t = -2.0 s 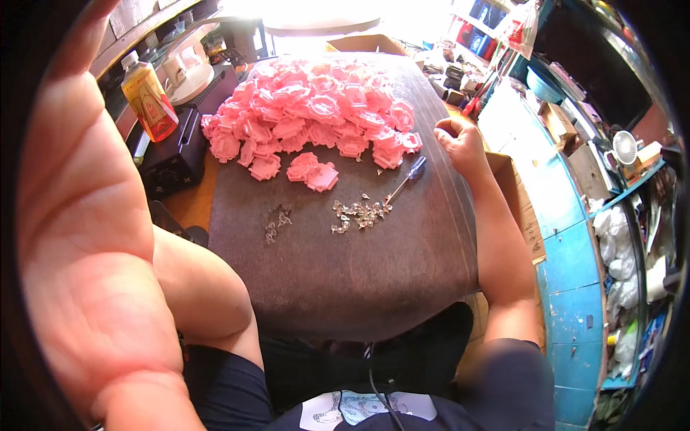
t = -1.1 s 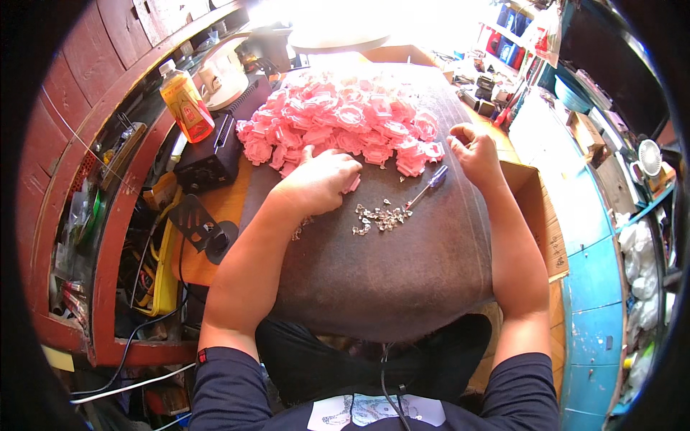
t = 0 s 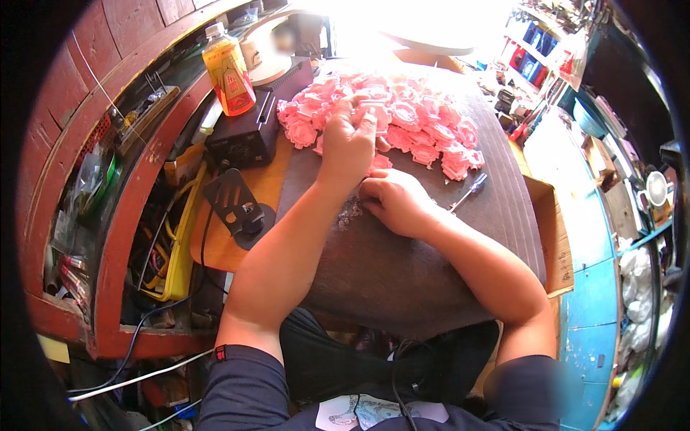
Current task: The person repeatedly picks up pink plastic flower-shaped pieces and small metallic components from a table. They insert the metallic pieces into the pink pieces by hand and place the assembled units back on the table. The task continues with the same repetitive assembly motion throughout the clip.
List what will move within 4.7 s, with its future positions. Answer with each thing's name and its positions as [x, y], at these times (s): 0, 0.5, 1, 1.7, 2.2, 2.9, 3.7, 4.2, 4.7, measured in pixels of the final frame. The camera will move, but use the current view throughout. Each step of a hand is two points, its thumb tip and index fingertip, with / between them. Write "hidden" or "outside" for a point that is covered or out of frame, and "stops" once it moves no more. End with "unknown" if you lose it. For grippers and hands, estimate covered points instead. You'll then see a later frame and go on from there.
pink plastic flower-shaped piece: [373, 117] [392, 141] [402, 174] [395, 185] [394, 184] [401, 178] [404, 150] [412, 154] [415, 157]
left hand: [371, 112]/[371, 100] [390, 136]/[394, 126] [402, 163]/[406, 158] [408, 170]/[406, 176] [408, 169]/[402, 177] [411, 153]/[413, 161] [398, 147]/[398, 132] [402, 155]/[404, 140] [407, 156]/[408, 141]
right hand: [369, 207]/[366, 197] [410, 191]/[409, 185] [417, 172]/[411, 166] [412, 170]/[412, 164] [414, 173]/[414, 162] [419, 155]/[415, 153] [414, 159]/[414, 164] [416, 165]/[421, 167] [414, 169]/[421, 169]

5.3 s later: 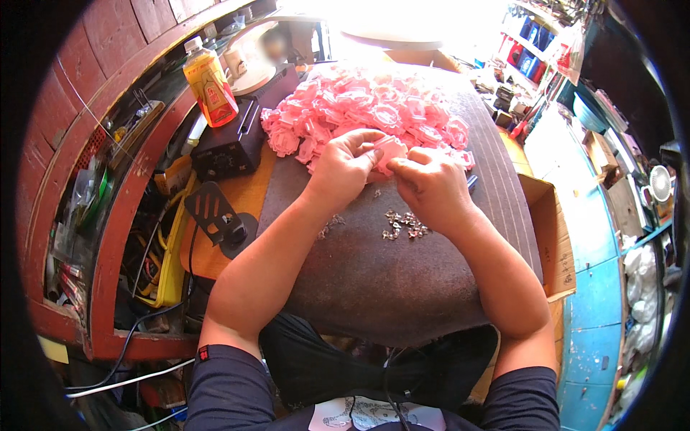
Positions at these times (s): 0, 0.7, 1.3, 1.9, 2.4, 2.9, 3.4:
pink plastic flower-shaped piece: [390, 154] [396, 157] [396, 148] [381, 139] [397, 185] [390, 183] [392, 162]
left hand: [381, 149]/[385, 137] [392, 164]/[394, 136] [392, 156]/[389, 130] [376, 144]/[374, 126] [402, 167]/[405, 162] [397, 173]/[400, 164] [385, 157]/[389, 145]
right hand: [399, 179]/[400, 173] [401, 170]/[400, 168] [406, 156]/[402, 158] [422, 206]/[425, 199] [411, 157]/[408, 158] [406, 165]/[403, 166] [411, 163]/[408, 163]

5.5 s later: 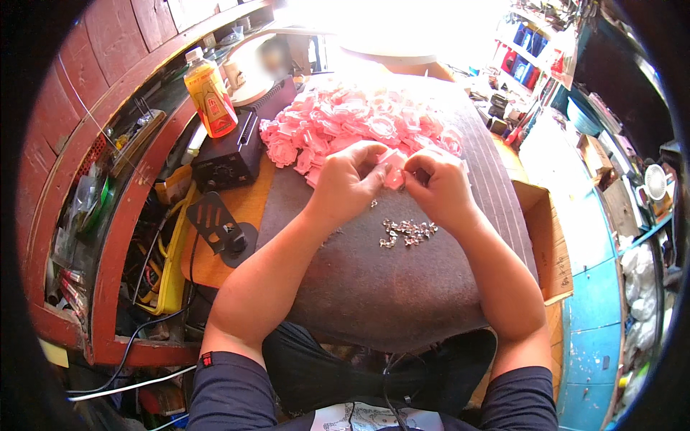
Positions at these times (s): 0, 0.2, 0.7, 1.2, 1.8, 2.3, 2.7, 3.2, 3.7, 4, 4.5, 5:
left hand: [385, 163]/[385, 152] [378, 165]/[376, 152] [381, 163]/[373, 150] [381, 164]/[375, 154] [380, 164]/[377, 156] [385, 166]/[382, 158] [387, 168]/[383, 160] [388, 168]/[385, 156] [383, 177]/[381, 154] [385, 181]/[384, 157] [388, 179]/[384, 156] [389, 167]/[388, 145]
right hand: [409, 175]/[413, 173] [409, 184]/[415, 182] [408, 208]/[405, 202] [403, 209]/[405, 198] [404, 173]/[402, 173] [400, 172]/[403, 174] [401, 178]/[406, 177] [402, 170]/[408, 170] [394, 170]/[391, 170] [396, 174]/[395, 174] [394, 177]/[392, 176] [398, 171]/[396, 172]

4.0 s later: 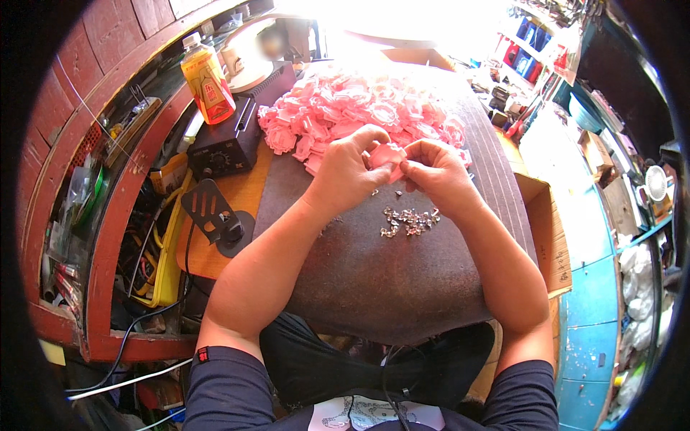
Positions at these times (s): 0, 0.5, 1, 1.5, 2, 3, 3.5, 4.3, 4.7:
pink plastic flower-shaped piece: [387, 159] [388, 158] [389, 151] [415, 137] [496, 119] hidden hidden hidden hidden
pink plastic flower-shaped piece: hidden hidden hidden [358, 172] [359, 169] [356, 147] [371, 153] [382, 161] [386, 165]
small metal clip: [398, 193] [398, 193] [398, 193] [398, 193] [398, 193] [398, 194] [398, 194] [404, 159] [406, 158]
left hand: [386, 169]/[386, 144] [389, 167]/[386, 144] [391, 155]/[390, 132] [366, 129]/[363, 121] [365, 180]/[353, 152] [351, 141]/[352, 129] [372, 151]/[368, 133] [383, 157]/[381, 153] [381, 164]/[385, 149]
right hand: [398, 163]/[397, 162] [396, 165]/[394, 164] [400, 159]/[399, 160] [419, 145]/[421, 145] [507, 119]/[502, 119] [387, 186]/[390, 170] [408, 195]/[408, 190] [403, 160]/[405, 163] [405, 153]/[405, 158]

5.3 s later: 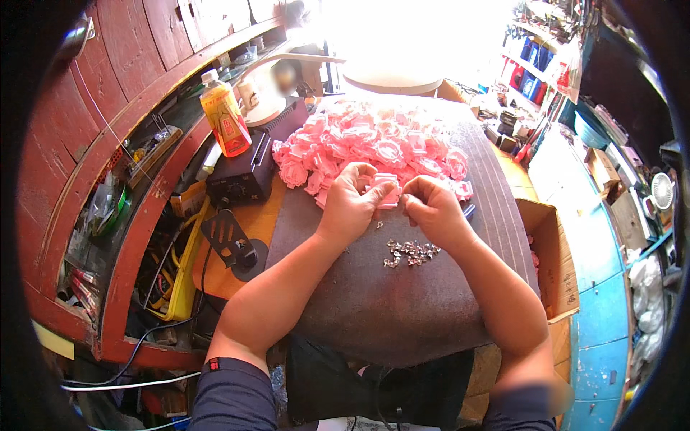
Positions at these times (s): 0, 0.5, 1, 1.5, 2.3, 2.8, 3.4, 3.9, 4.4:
pink plastic flower-shaped piece: [385, 191] [392, 194] [395, 193] [395, 192] [391, 195] [396, 197] [411, 176] [397, 187] [367, 171]
left hand: [387, 182]/[381, 176] [391, 194]/[392, 180] [397, 194]/[395, 179] [399, 190]/[393, 179] [390, 202]/[389, 179] [398, 201]/[397, 181] [385, 186]/[383, 178] [395, 190]/[390, 181] [368, 174]/[374, 159]
right hand: [401, 198]/[402, 202] [402, 203]/[407, 206] [406, 203]/[408, 203] [409, 196]/[412, 190] [400, 202]/[400, 198] [402, 207]/[400, 201] [413, 184]/[411, 183] [405, 190]/[400, 186] [394, 210]/[394, 204]

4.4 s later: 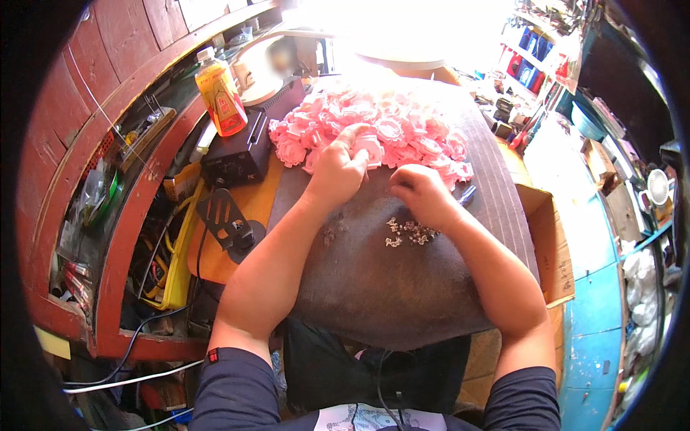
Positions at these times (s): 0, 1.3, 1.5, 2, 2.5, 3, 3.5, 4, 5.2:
pink plastic flower-shaped piece: [367, 150] [392, 173] [393, 173] [395, 175] [395, 173] [391, 165] [393, 170] [396, 169] [471, 160]
left hand: [367, 153]/[372, 138] [386, 171]/[392, 156] [390, 168]/[392, 153] [396, 172]/[396, 159] [396, 169]/[395, 156] [387, 160]/[387, 148] [393, 175]/[395, 151] [390, 177]/[393, 152] [389, 173]/[383, 156]
right hand: [393, 190]/[393, 183] [405, 176]/[407, 177] [404, 179]/[407, 180] [401, 184]/[405, 185] [403, 182]/[404, 183] [403, 185]/[398, 179] [398, 175]/[396, 179] [405, 176]/[403, 175] [469, 148]/[478, 155]

